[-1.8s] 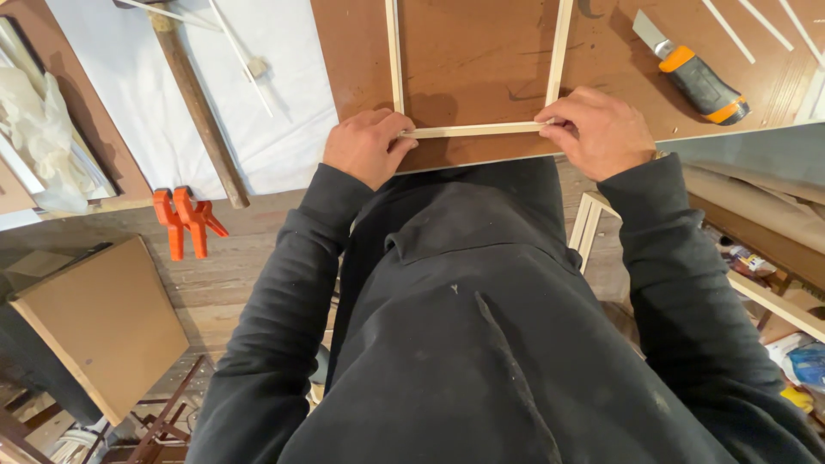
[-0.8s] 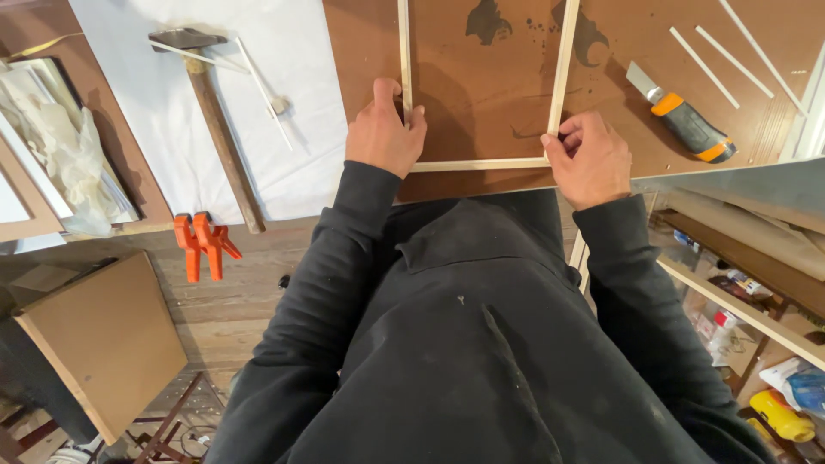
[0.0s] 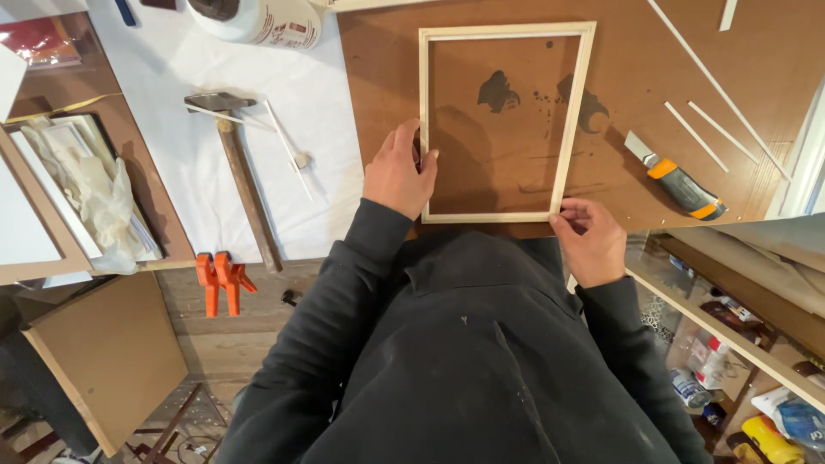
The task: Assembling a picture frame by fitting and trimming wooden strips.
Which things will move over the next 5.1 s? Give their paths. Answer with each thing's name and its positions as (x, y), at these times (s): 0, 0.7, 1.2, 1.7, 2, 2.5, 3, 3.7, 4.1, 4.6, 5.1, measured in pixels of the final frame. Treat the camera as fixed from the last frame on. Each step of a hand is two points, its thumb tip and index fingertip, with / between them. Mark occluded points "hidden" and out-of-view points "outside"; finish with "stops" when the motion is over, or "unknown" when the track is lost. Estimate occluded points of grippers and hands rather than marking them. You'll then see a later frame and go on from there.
light wooden picture frame: (499, 125) (496, 117) (494, 103) (481, 108) stops
bunch of thin white strips: (715, 126) (715, 126) (715, 126) (715, 126) (714, 96) (731, 91) (769, 118) (684, 145) (688, 155) (639, 152) (637, 154)
short white strip: (287, 150) (287, 150) (287, 150) (287, 150) (287, 150) (287, 150) (498, 129) (494, 185) (478, 173) (622, 130) (617, 122)
left hand: (433, 154)/(418, 124) (429, 169)/(421, 140) (432, 160)/(421, 135) (446, 220)/(427, 199) (433, 228)/(412, 211) (337, 170)/(319, 170) (490, 188)/(484, 179) (448, 196)/(446, 189) (433, 172)/(435, 164) (596, 180)/(588, 179) (587, 172)/(587, 162)
right hand: (555, 215)/(566, 206) (569, 209)/(572, 191) (614, 191)/(623, 174) (744, 138)/(809, 99) (731, 130)/(750, 128) (731, 134)/(742, 119) (743, 136)/(736, 116) (667, 155)/(659, 143) (673, 162)/(667, 151) (633, 163)/(628, 147) (628, 168)/(622, 155)

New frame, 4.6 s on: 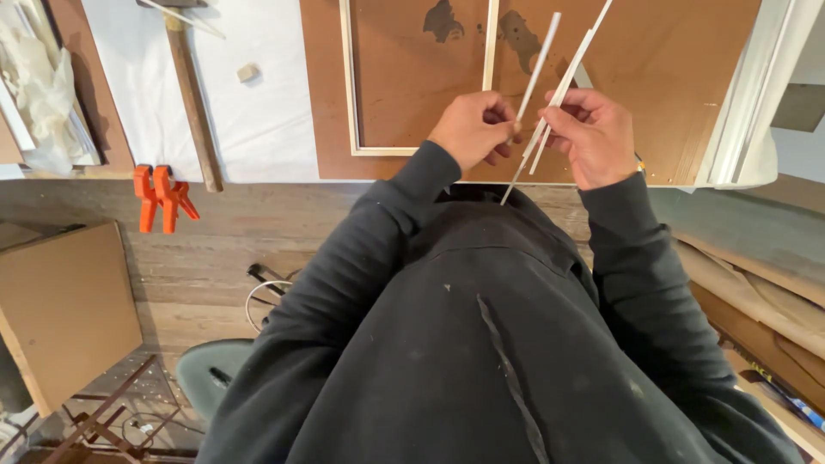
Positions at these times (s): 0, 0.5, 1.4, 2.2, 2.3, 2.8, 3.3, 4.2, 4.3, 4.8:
bunch of thin white strips: (558, 98) (554, 99) (603, 93) (593, 101) (594, 102) (569, 101) (559, 97) (598, 95) (591, 92) (504, 84)
short white strip: (538, 67) (532, 58) (522, 85) (445, 90) (465, 79) (543, 77) hidden hidden hidden hidden
left hand: (518, 126)/(513, 127) (510, 116)/(512, 108) (478, 122)/(471, 121) (397, 94)/(402, 95) (434, 104)/(430, 101) (555, 135)/(542, 128) (550, 123)/(539, 127) (575, 145)/(564, 136) (572, 136)/(569, 117) (473, 131)/(484, 123)
right hand: (555, 112)/(553, 98) (549, 116)/(546, 105) (604, 89)/(598, 87) (594, 104)/(591, 104) (595, 103)/(590, 102) (567, 106)/(562, 106) (604, 91)/(622, 81) (612, 67)/(583, 107) (600, 69)/(563, 110) (616, 40)/(557, 66)

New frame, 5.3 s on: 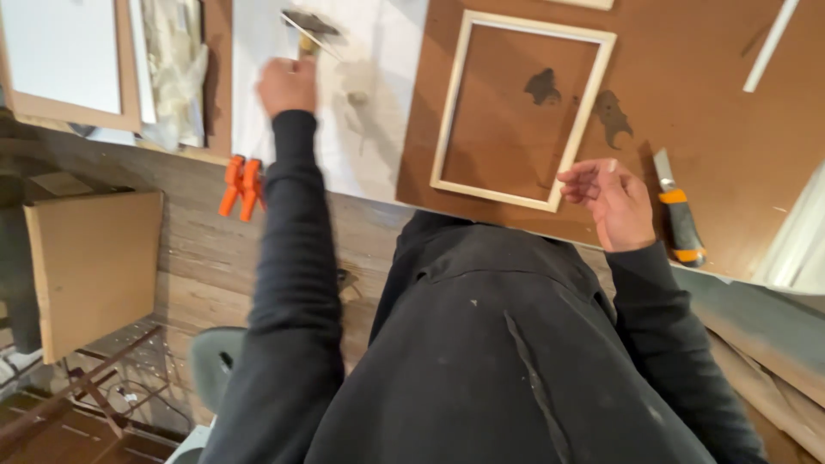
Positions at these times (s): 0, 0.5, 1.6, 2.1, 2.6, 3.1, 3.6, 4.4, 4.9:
bunch of thin white strips: (414, 100) (234, 27) (293, 91) (196, 24) (212, 18) (205, 10) (159, 8) (148, 2) (143, 0)
short white strip: (311, 37) (267, 26) hidden hidden hidden hidden hidden hidden hidden
wooden-handled hammer: (307, 54) (307, 54) (264, 74) (236, 58) stops
small beige block: (357, 98) (357, 98) (357, 98) (357, 98) (357, 98) (357, 98) (357, 98) (357, 98) (333, 91)
left hand: (299, 59)/(288, 72) (264, 53)/(254, 63) (301, 125)/(285, 129) (227, 74)/(211, 62) (230, 55)/(220, 54) (222, 42)/(219, 42) (178, 40)/(165, 30) (177, 44)/(181, 40) (327, 88)/(339, 79)
right hand: (610, 163)/(576, 172) (538, 142)/(512, 150) (491, 140)/(472, 149) (491, 142)/(472, 150) (491, 145)/(474, 153) (488, 148)/(472, 154) (489, 151)/(476, 155) (493, 149)/(480, 153) (491, 162)/(485, 161)

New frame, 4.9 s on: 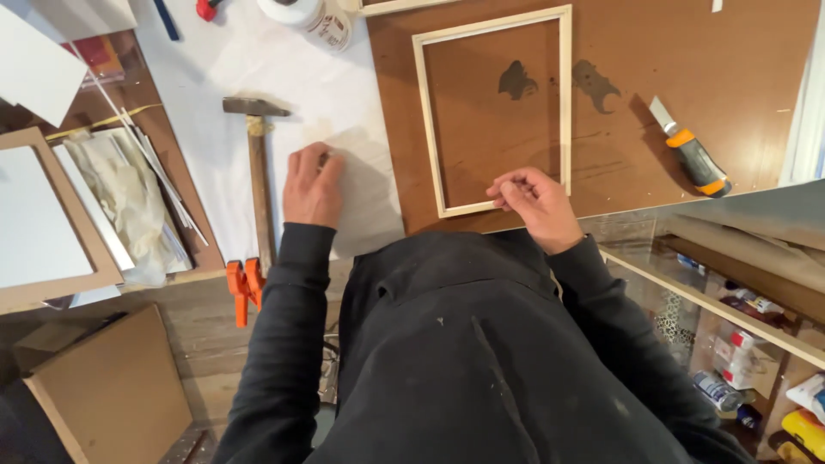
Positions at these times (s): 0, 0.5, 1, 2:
small beige block: (322, 157) (294, 154) (267, 151) (267, 151)
white glue bottle: (309, 15) (290, 16) (88, 79) (105, 91)
left hand: (329, 167)/(338, 156) (335, 37)/outside (142, 66)/(28, 73) outside
right hand: (509, 184)/(501, 183) (515, 190)/(508, 187) (504, 181)/(496, 178) (525, 194)/(518, 192)

